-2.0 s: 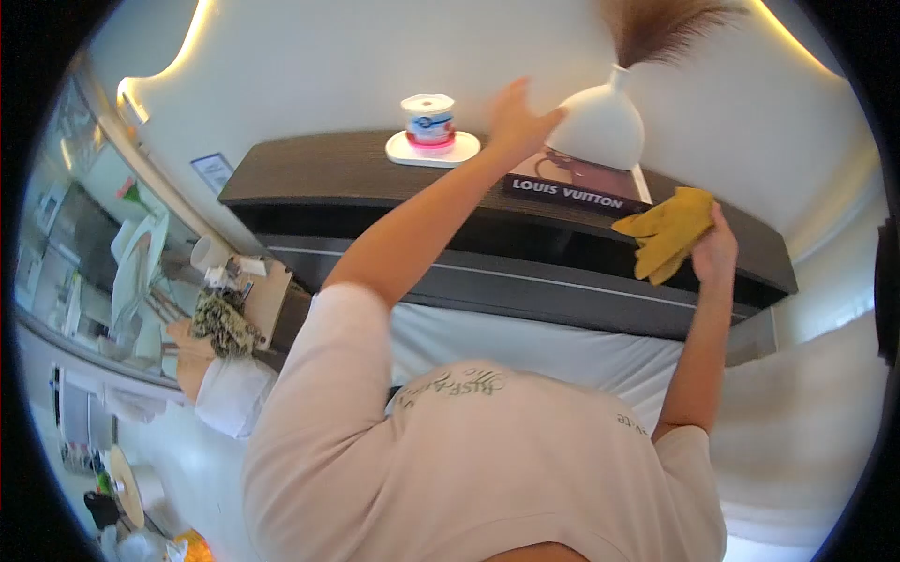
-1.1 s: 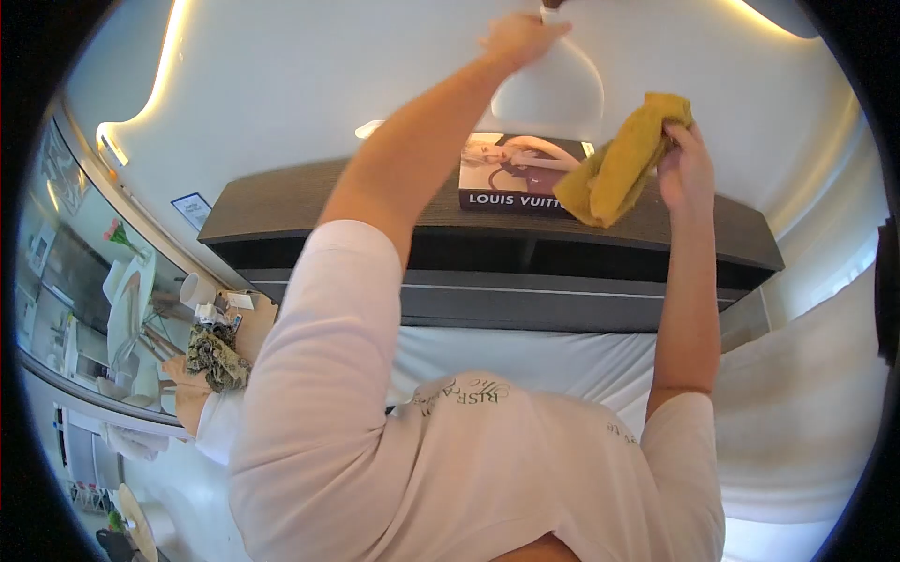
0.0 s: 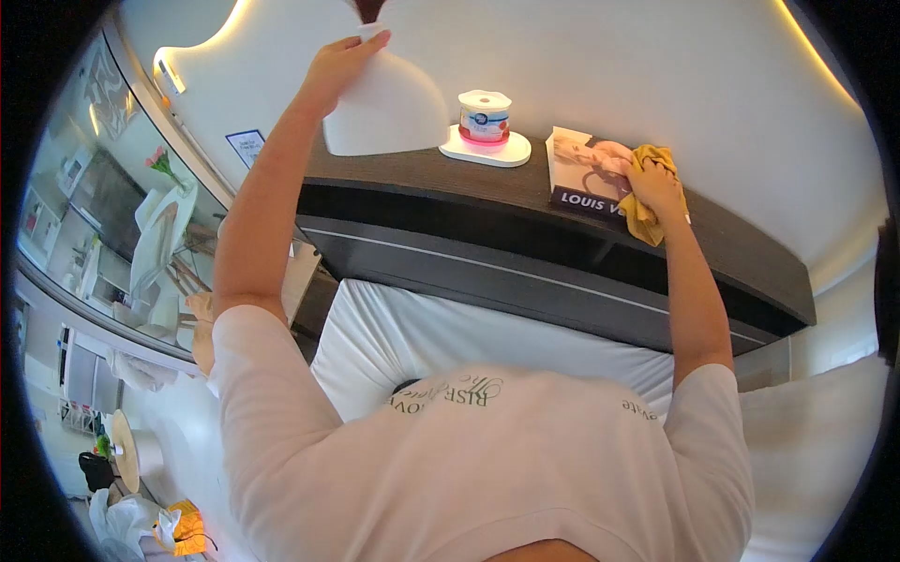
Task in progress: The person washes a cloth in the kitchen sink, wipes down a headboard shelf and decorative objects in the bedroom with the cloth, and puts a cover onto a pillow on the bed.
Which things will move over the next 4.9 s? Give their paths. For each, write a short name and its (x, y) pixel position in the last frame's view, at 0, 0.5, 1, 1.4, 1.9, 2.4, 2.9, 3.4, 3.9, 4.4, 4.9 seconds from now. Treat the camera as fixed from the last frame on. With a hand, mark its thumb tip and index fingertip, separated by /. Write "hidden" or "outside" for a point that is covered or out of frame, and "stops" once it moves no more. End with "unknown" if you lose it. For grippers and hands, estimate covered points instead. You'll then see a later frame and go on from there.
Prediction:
yellow cleaning cloth: (647, 194) (669, 202) (666, 176) (585, 160) (616, 203) (641, 152) (720, 230) (550, 191) (731, 253) stops
white vase with brown pampas grass: (382, 101) (369, 124) (365, 128) (365, 128) (365, 128) (365, 128) (365, 128) (365, 128) (365, 128) (365, 128) (363, 118)
Louis Vuitton book: (598, 176) (598, 176) (598, 176) (598, 176) (609, 176) (616, 177) (639, 166) (640, 149) (618, 187) stops
left hand: (386, 40)/(375, 54) (356, 74)/(342, 77) (421, 107)/(371, 94) (566, 209)/(557, 192) (558, 202)/(545, 195) (557, 190)/(549, 187) (573, 143)/(561, 141) (581, 113)/(574, 114) (552, 190)/(542, 186) (441, 104)/(417, 95) (362, 65)/(339, 76)
right hand: (627, 165)/(648, 163) (705, 171)/(700, 171) (694, 133)/(694, 127) (572, 153)/(579, 146) (629, 201)/(629, 191) (621, 164)/(620, 156) (714, 230)/(717, 228) (539, 182)/(542, 170) (727, 242)/(736, 237) stops

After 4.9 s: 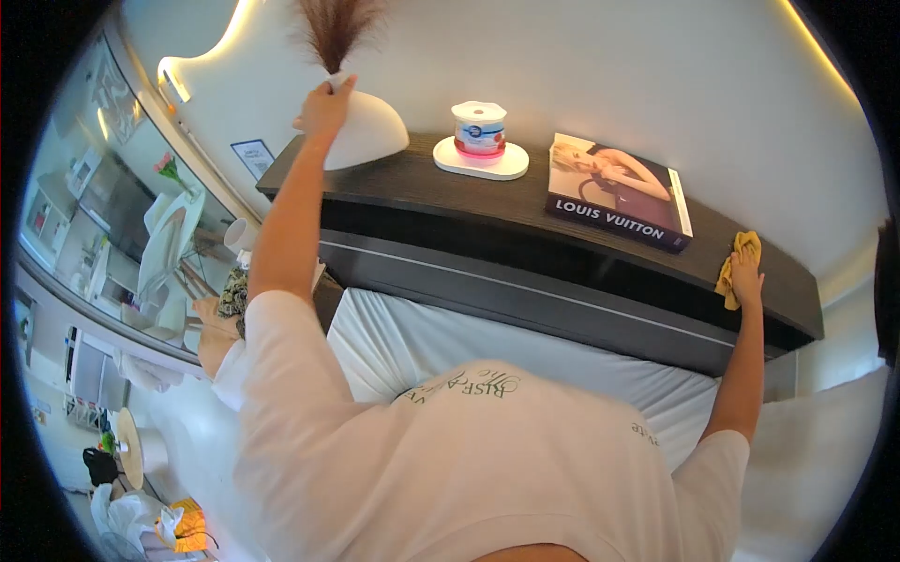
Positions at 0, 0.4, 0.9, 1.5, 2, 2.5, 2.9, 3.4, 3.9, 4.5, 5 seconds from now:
yellow cleaning cloth: (737, 267) (737, 266) (738, 266) (693, 260) (421, 186) (294, 148) (339, 176) (473, 191) (498, 152) (541, 143) (485, 180)
white vase with brown pampas grass: (360, 129) (503, 97) (633, 152) stops
pink and white air freshener: (478, 131) (478, 131) (478, 131) (478, 131) (478, 131) (478, 131) (478, 131) (477, 124) (419, 109) stops
left hand: (355, 77)/(334, 88) outside/(503, 16) (674, 114)/(647, 115) (486, 158)/(470, 143) (347, 152)/(344, 137) (270, 238)/(265, 230) (343, 141)/(340, 119) (476, 141)/(480, 118) (412, 108)/(430, 111) (408, 103)/(428, 108) (417, 109)/(432, 109)
right hand: (734, 254)/(745, 248) (734, 254)/(746, 248) (736, 254)/(747, 248) (734, 252)/(719, 235) (401, 193)/(418, 176) (272, 160)/(284, 150) (325, 183)/(327, 175) (498, 164)/(493, 170) (490, 150)/(505, 151) (494, 135)/(505, 133) (480, 156)/(492, 160)

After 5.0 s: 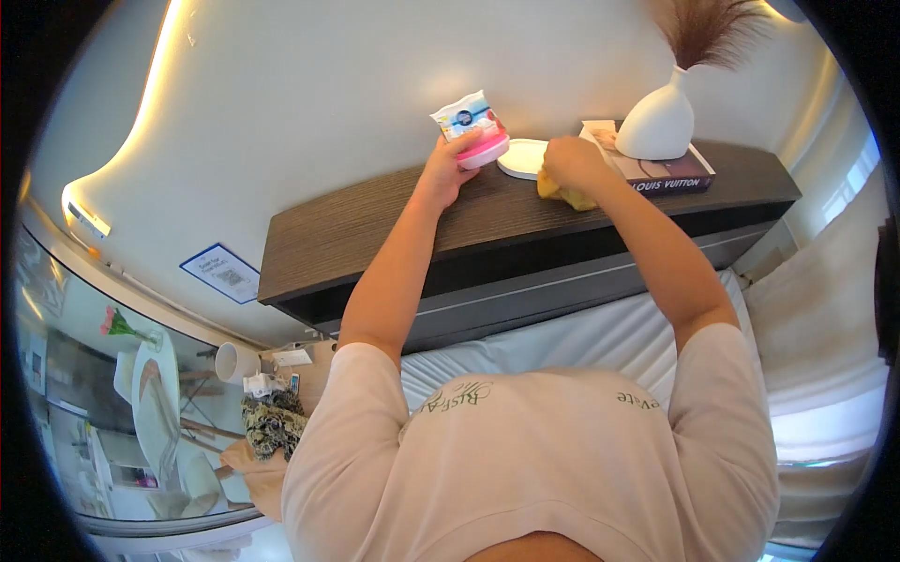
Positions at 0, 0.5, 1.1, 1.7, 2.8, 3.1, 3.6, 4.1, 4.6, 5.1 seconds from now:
yellow cleaning cloth: (562, 188) (618, 253) (606, 201) (508, 221) (670, 239) (638, 231) (744, 212) (720, 218) (736, 207) (716, 221)
pink and white air freshener: (471, 129) (547, 131) stops
left hand: (476, 130)/(475, 128) (561, 146)/(545, 124) (564, 160)/(547, 126) (509, 164)/(491, 116) (730, 202)/(738, 189) (719, 197)/(721, 170) (718, 193)/(717, 168) (719, 193)/(720, 168) (720, 192)/(718, 168) (720, 195)/(727, 169)
right hand: (551, 166)/(559, 166) (628, 210)/(620, 209) (620, 166)/(621, 159) (499, 229)/(514, 202) (694, 215)/(694, 205) (662, 218)/(656, 199) (753, 199)/(761, 187) (743, 211)/(742, 211) (753, 191)/(760, 184) (735, 213)/(735, 208)

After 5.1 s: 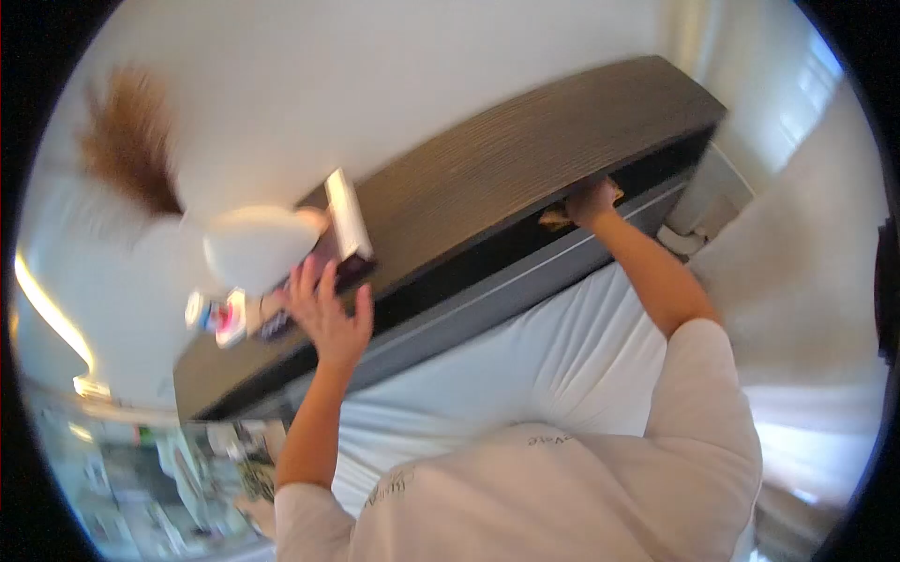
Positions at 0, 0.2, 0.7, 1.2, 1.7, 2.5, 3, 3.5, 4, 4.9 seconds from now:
yellow cleaning cloth: (565, 212) (455, 274) (356, 323) (242, 367) (268, 344) (233, 395) (177, 428) (193, 378) stops
left hand: (364, 290)/(330, 263) (363, 370)/(324, 354) (266, 411)/(252, 405) (253, 421)/(233, 413) (258, 416)/(237, 409) (296, 460)/(277, 456) (287, 470)/(273, 469) (355, 472)/(350, 454) (372, 456)/(371, 446) outside
right hand: (570, 204)/(578, 190) (455, 271)/(474, 264) (326, 334)/(333, 310) (234, 387)/(229, 368) (253, 363)/(255, 350) (226, 411)/(227, 400) (172, 449)/(168, 444) (367, 479)/(371, 466) outside outside

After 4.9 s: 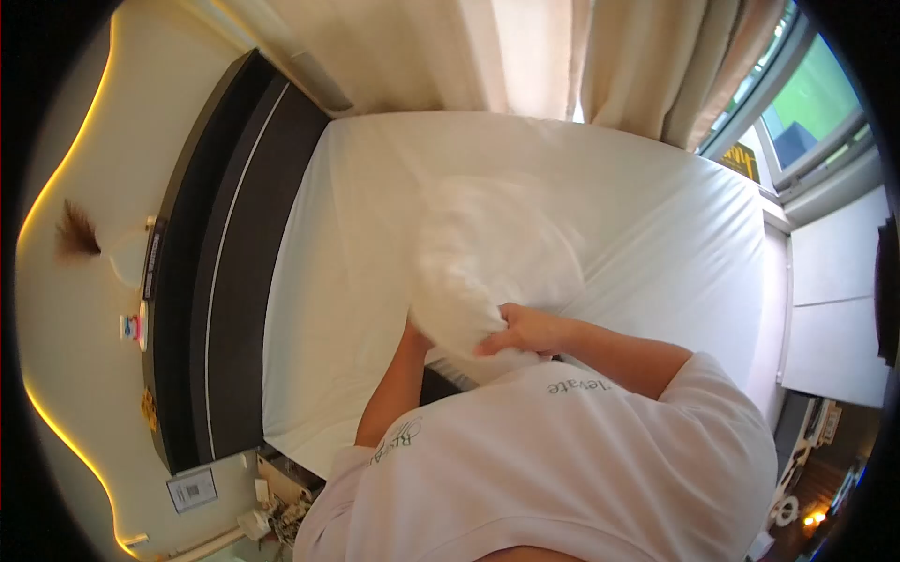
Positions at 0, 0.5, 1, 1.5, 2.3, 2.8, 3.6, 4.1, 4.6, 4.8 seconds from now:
white bed sheet: (492, 274) (442, 368) (346, 311) (465, 354) (456, 335) (288, 396) (354, 456) (352, 360) (267, 367) (251, 399)
left hand: (427, 285)/(450, 291) (410, 372)/(414, 363) (83, 328)/(89, 311) (329, 324)/(325, 303) (395, 429)/(376, 436) (154, 425)/(160, 432) (294, 339)/(248, 274) (199, 268)/(189, 240) (101, 375)/(98, 380) (83, 403)/(81, 410)
right hand: (483, 341)/(490, 322) (525, 293)/(533, 290) (575, 35)/(572, 51) (438, 403)/(441, 392) (498, 354)/(503, 343) (754, 21)/(745, 22) (189, 312)/(157, 211) unknown

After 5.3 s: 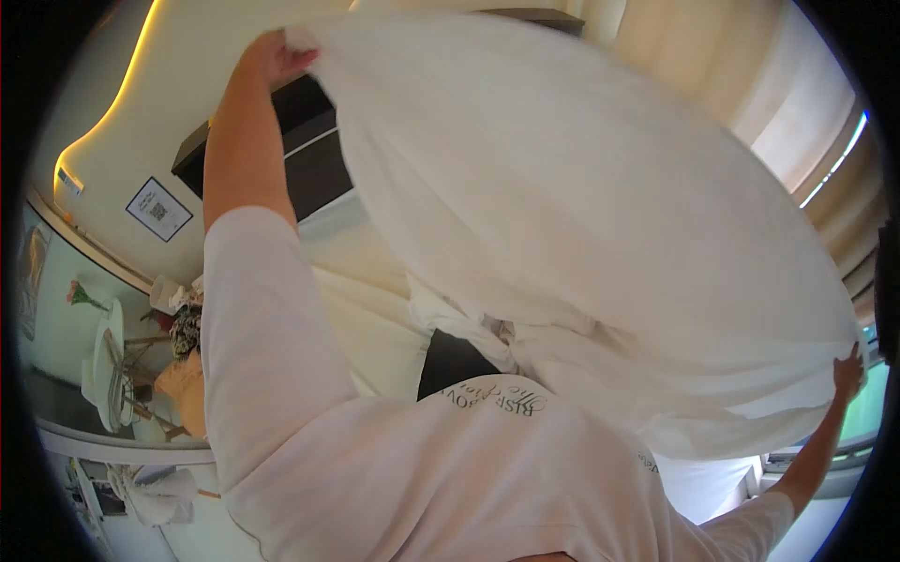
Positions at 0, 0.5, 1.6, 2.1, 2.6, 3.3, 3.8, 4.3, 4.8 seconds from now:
white bed sheet: (577, 239) (577, 269) hidden hidden hidden (582, 318) (532, 291) (518, 236) (514, 209)
left hand: (296, 23)/(311, 30) (714, 66)/outside unknown
right hand: (842, 364)/(861, 339) (694, 87)/(724, 54) unknown

